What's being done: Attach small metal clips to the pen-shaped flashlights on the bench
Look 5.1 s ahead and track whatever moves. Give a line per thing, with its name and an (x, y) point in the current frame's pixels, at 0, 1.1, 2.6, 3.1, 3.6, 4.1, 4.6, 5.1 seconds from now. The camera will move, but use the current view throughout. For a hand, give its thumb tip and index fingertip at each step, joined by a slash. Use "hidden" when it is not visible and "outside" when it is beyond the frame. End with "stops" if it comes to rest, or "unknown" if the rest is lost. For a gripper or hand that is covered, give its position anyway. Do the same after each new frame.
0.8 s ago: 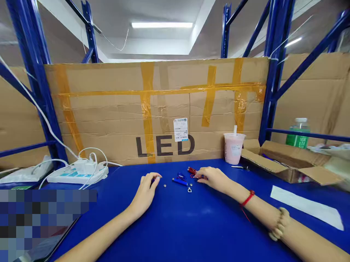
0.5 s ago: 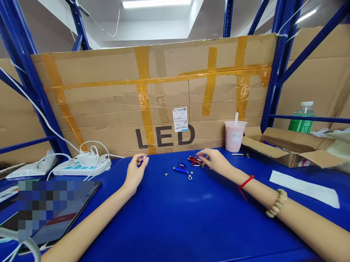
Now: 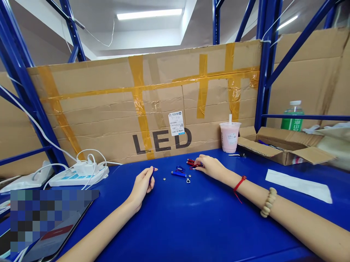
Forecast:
blue pen-shaped flashlight: (151, 175) hidden (168, 177) (170, 180) (171, 183) (172, 185) (171, 189) (160, 172)
silver button battery: (190, 176) (190, 176) (190, 176) (190, 176) (187, 172) (184, 169) hidden hidden
left hand: (157, 166)/(158, 169) (156, 166)/(154, 171) (170, 179)/(168, 176) (170, 182)/(171, 179) (171, 182)/(172, 178) (177, 190)/(173, 185) (178, 191)/(174, 186) (162, 172)/(164, 170)
right hand: (196, 167)/(196, 166) (191, 168)/(190, 168) (188, 168)/(188, 171) (188, 167)/(187, 169) (191, 178)/(187, 175) (186, 170)/(184, 170) (176, 194)/(175, 194) (186, 182)/(186, 176)

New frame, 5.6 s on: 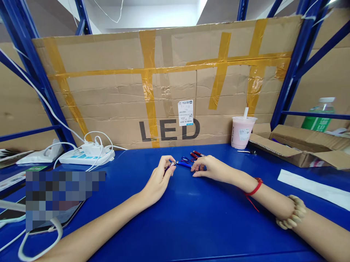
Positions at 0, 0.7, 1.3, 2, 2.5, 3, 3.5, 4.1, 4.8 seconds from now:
blue pen-shaped flashlight: (168, 167) (169, 168) (171, 172) (176, 171) (159, 161) (177, 171) (179, 181) (180, 182) (175, 171)
small metal clip with end cap: hidden (191, 160) (192, 159) (192, 157) (206, 141) (184, 169) (188, 179) (185, 174) (182, 169)
left hand: (174, 164)/(176, 163) (174, 166)/(177, 165) (178, 170)/(176, 169) (183, 173)/(179, 171) (165, 155)/(168, 159) (183, 173)/(184, 173) (186, 180)/(187, 193) (183, 182)/(187, 187) (178, 170)/(184, 172)
right hand: (193, 176)/(192, 173) (193, 160)/(190, 158) (193, 159)/(191, 157) (193, 156)/(190, 152) (208, 139)/(207, 137) (185, 167)/(185, 167) (186, 177)/(190, 179) (183, 182)/(194, 195) (186, 174)/(184, 168)

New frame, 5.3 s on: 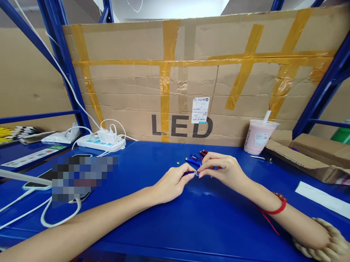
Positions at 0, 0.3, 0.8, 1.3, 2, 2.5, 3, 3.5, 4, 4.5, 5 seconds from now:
blue pen-shaped flashlight: (189, 173) (191, 176) (190, 176) (194, 183) (191, 170) (191, 171) (190, 167) (190, 168) (186, 167) (187, 166) (189, 170)
small metal clip with end cap: (197, 173) (199, 177) (197, 176) (199, 181) (199, 169) (198, 170) (198, 165) (197, 172) (195, 164) (196, 165) (197, 170)
left hand: (194, 173)/(197, 176) (195, 177)/(197, 180) (194, 176)/(196, 178) (204, 178)/(198, 185) (197, 172)/(199, 174) (194, 170)/(198, 169) (194, 168)/(198, 168) (194, 167)/(198, 170) (193, 166)/(195, 167) (193, 169)/(196, 166) (193, 171)/(198, 170)
right hand: (199, 172)/(198, 174) (198, 175)/(201, 177) (197, 174)/(200, 176) (199, 179)/(202, 182) (201, 172)/(198, 169) (201, 173)/(200, 171) (201, 165)/(200, 166) (197, 175)/(200, 176) (199, 165)/(197, 168) (201, 166)/(197, 166) (199, 171)/(198, 172)

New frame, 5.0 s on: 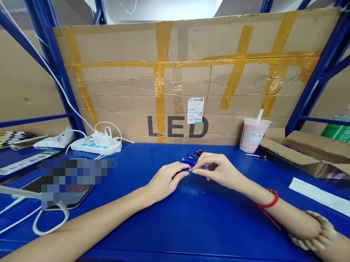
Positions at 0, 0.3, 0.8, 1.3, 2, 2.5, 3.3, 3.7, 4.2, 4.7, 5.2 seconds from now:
blue pen-shaped flashlight: (184, 170) (188, 176) (187, 176) (187, 174) (185, 168) (187, 172) (186, 177) (187, 173) (185, 167) (185, 170) (185, 172)
small metal clip with end cap: (191, 170) (195, 177) (193, 176) (191, 174) (191, 169) (193, 173) (191, 176) (191, 173) (188, 167) (188, 170) (189, 173)
left hand: (187, 171)/(193, 170) (190, 176)/(195, 178) (189, 177)/(192, 180) (187, 174)/(195, 171) (187, 169)/(192, 168) (189, 174)/(194, 176) (187, 177)/(189, 179) (188, 175)/(197, 173) (185, 168)/(190, 170) (185, 170)/(189, 173) (186, 173)/(188, 177)
right hand: (193, 171)/(192, 172) (193, 176)/(196, 178) (193, 177)/(199, 188) (190, 172)/(197, 184) (192, 171)/(191, 167) (192, 173)/(194, 173) (189, 178)/(196, 180) (189, 174)/(197, 181) (189, 170)/(189, 164) (191, 170)/(190, 169) (190, 172)/(190, 172)

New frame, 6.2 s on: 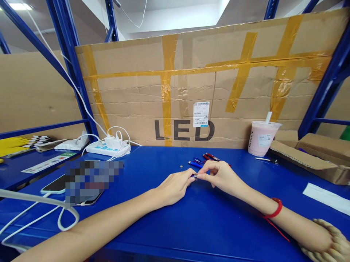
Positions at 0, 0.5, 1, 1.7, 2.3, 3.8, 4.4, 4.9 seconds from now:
left hand: (193, 177)/(193, 183) (194, 179)/(198, 177) (193, 175)/(198, 176) (194, 178)/(198, 180) (194, 180)/(194, 183) (193, 175)/(195, 174) (195, 178)/(199, 181) (195, 183)/(194, 187)
right hand: (196, 175)/(199, 178) (196, 177)/(198, 182) (195, 173)/(199, 177) (197, 176)/(200, 176) (196, 177)/(198, 181) (195, 174)/(196, 174) (197, 178)/(200, 181) (197, 179)/(204, 194)

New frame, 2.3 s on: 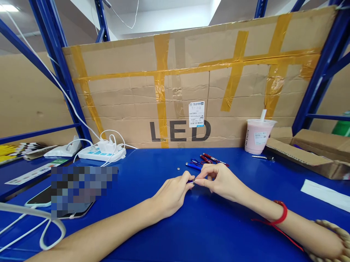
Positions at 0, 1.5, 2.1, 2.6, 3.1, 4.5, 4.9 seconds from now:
small metal clip with end cap: (194, 182) (192, 175) (196, 182) hidden hidden hidden hidden
left hand: (191, 184)/(191, 187) (190, 178)/(193, 176) (193, 181)/(196, 184) (193, 186)/(192, 190) (193, 180)/(197, 185) stops
right hand: (193, 180)/(196, 184) (193, 177)/(193, 176) (195, 181)/(198, 183) (195, 182)/(202, 197) (193, 178)/(199, 191) (198, 179)/(197, 179) (199, 178)/(197, 180)

